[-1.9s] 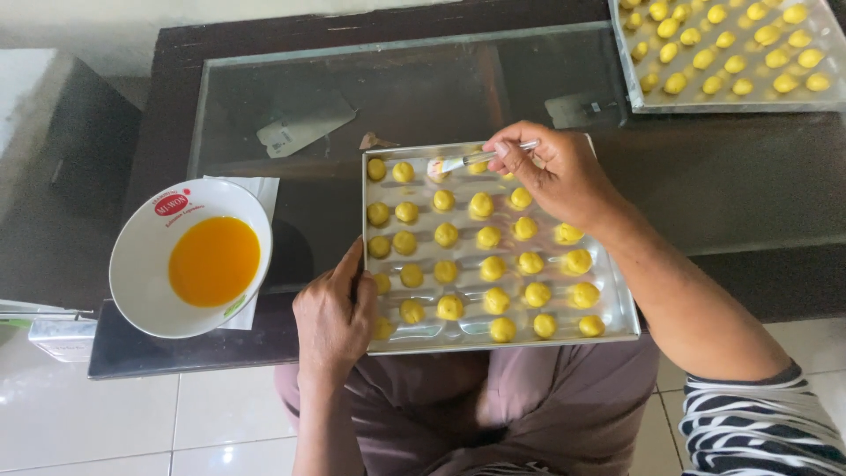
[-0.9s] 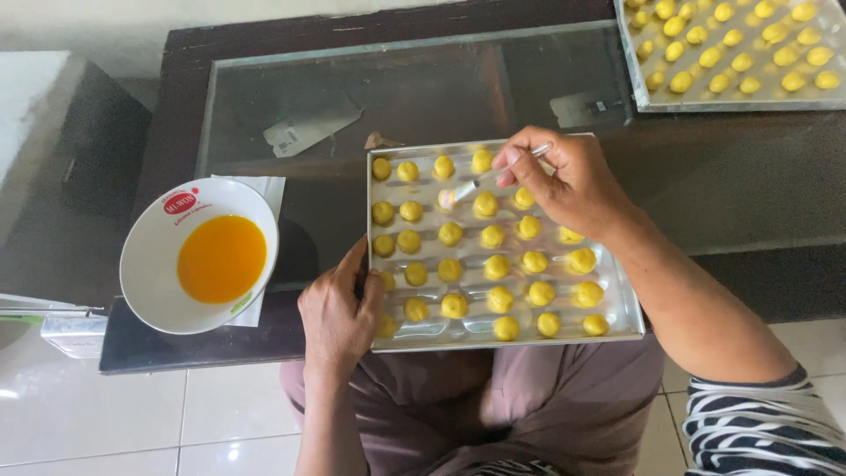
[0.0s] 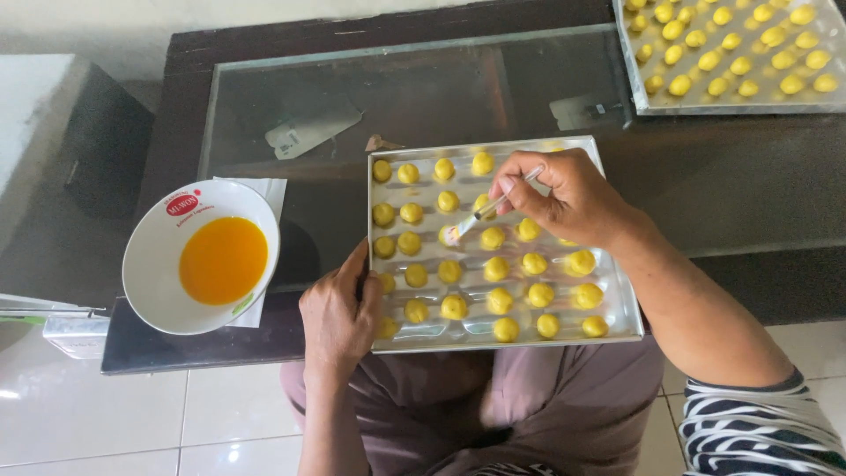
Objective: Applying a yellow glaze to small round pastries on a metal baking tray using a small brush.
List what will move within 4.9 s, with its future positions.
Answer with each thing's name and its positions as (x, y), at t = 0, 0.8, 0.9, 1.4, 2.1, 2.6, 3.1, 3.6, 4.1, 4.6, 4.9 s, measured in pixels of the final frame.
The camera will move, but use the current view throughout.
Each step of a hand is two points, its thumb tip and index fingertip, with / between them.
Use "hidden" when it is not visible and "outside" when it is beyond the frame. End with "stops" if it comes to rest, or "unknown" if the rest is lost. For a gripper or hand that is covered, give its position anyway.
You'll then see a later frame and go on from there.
small pastry brush with clear handle: (489, 208) (494, 231) (489, 231) (493, 261) (453, 284) (461, 249) (448, 220) (458, 190) (460, 162) (444, 143) (433, 154)
right hand: (502, 183)/(499, 204) (497, 210)/(501, 228) (498, 211)/(499, 228) (496, 241)/(499, 259) (465, 269)/(461, 279) (471, 236)/(462, 247) (465, 208)/(453, 216) (473, 175)/(463, 187) (475, 150)/(465, 155) (460, 134)/(448, 132) (449, 149)/(436, 147)

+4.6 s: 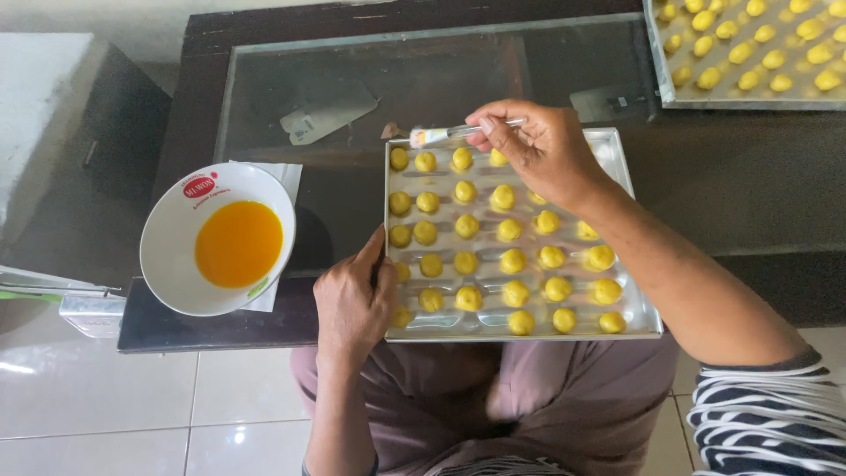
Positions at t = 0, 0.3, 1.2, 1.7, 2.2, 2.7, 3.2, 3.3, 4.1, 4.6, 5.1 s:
small pastry brush with clear handle: (465, 131) (454, 142) (444, 206) (451, 234) (446, 274) (456, 275) (472, 254) (473, 235) (474, 196) (477, 173) (472, 147)
right hand: (483, 122)/(470, 120) (471, 137)/(457, 135) (458, 195)/(447, 207) (459, 228)/(442, 235) (457, 266)/(440, 272) (461, 263)/(452, 274) (476, 235)/(475, 251) (484, 214)/(479, 233) (483, 182)/(477, 198) (486, 160)/(478, 173) (491, 136)/(477, 142)

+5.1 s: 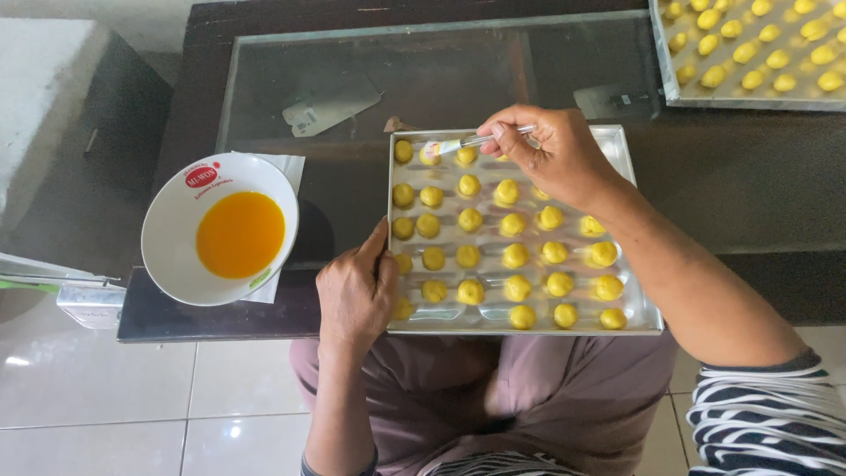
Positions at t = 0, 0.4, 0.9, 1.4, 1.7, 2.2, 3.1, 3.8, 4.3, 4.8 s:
small pastry brush with clear handle: (477, 140) (522, 128) (515, 135) (516, 154) (516, 191) (506, 224) (550, 256) (558, 262) (563, 224) (563, 187)
right hand: (496, 129)/(482, 136) (534, 110)/(525, 123) (528, 115)/(518, 130) (530, 132)/(526, 155) (526, 161)/(524, 185) (510, 197)/(511, 221) (546, 237)/(544, 256) (560, 250)/(554, 263) (572, 205)/(559, 215) (566, 165)/(562, 176)

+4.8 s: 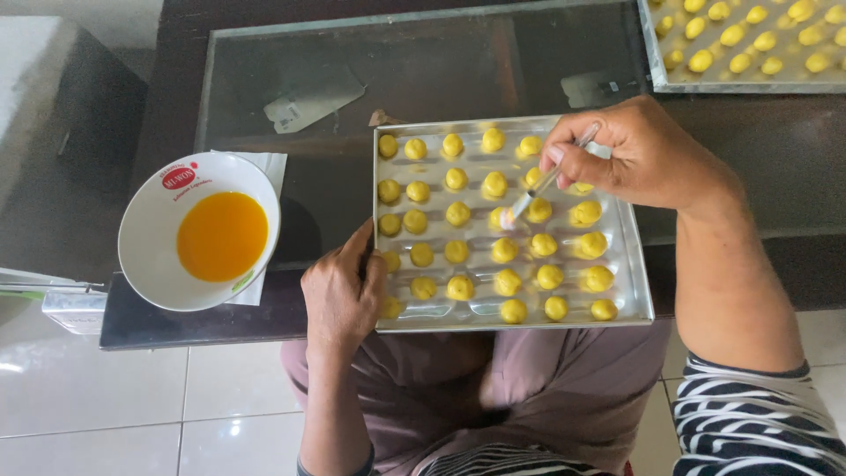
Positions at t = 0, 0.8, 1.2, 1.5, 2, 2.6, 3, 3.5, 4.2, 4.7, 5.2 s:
small pastry brush with clear handle: (549, 178) (534, 163) (549, 122) (548, 114) (584, 103) (596, 110) (617, 97) (623, 95) (581, 138) (592, 128) (586, 161)
right hand: (551, 156)/(548, 167) (539, 145)/(542, 170) (564, 99)/(554, 115) (566, 97)/(553, 109) (608, 72)/(594, 86) (618, 73)/(604, 94) (643, 64)/(624, 86) (652, 60)/(632, 78) (590, 116)/(581, 127) (604, 100)/(596, 117) (591, 133)/(588, 152)

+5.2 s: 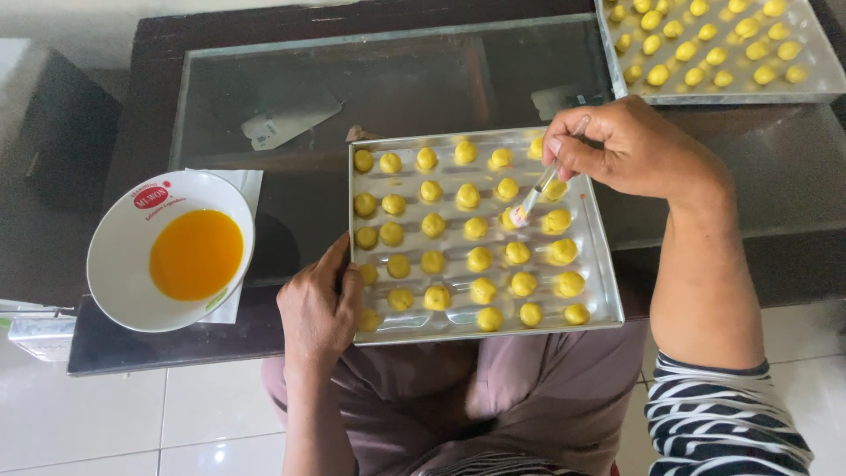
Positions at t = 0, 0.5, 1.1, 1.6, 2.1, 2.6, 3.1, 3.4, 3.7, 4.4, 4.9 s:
small pastry brush with clear handle: (550, 172) (554, 167) (544, 211) (550, 236) (558, 227) (552, 237) (561, 264) (564, 260) (597, 255) (595, 250) (599, 227)
right hand: (553, 145)/(552, 164) (555, 142)/(552, 155) (544, 195)/(542, 209) (553, 223)/(544, 232) (560, 221)/(548, 220) (556, 225)/(543, 233) (565, 256)/(543, 256) (570, 260)/(549, 255) (594, 251)/(580, 246) (595, 248)/(576, 241) (604, 226)/(586, 207)

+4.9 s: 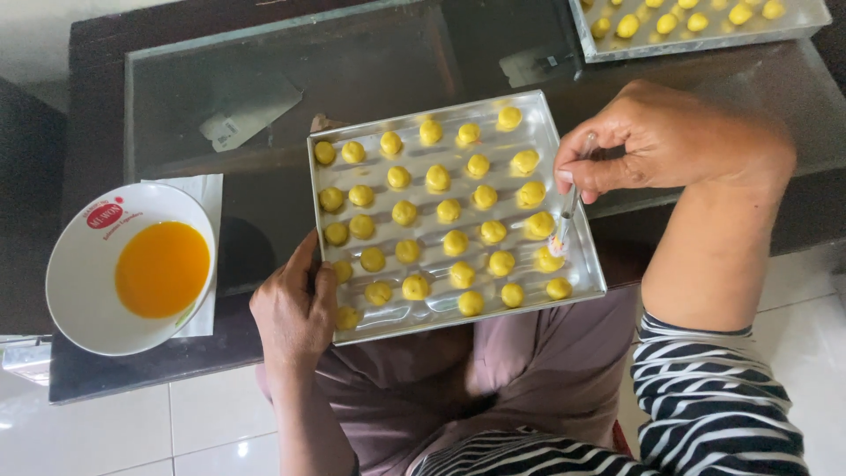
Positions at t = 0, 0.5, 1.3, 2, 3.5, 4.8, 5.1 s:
small pastry brush with clear handle: (571, 197) (567, 158) (564, 167) (560, 158) (569, 114) (550, 75) (517, 85)
right hand: (575, 196)/(557, 178) (559, 138)/(561, 150) (558, 145)/(559, 154) (555, 140)/(568, 154) (572, 89)/(568, 103) (564, 51)/(553, 60) (524, 65)/(519, 75)

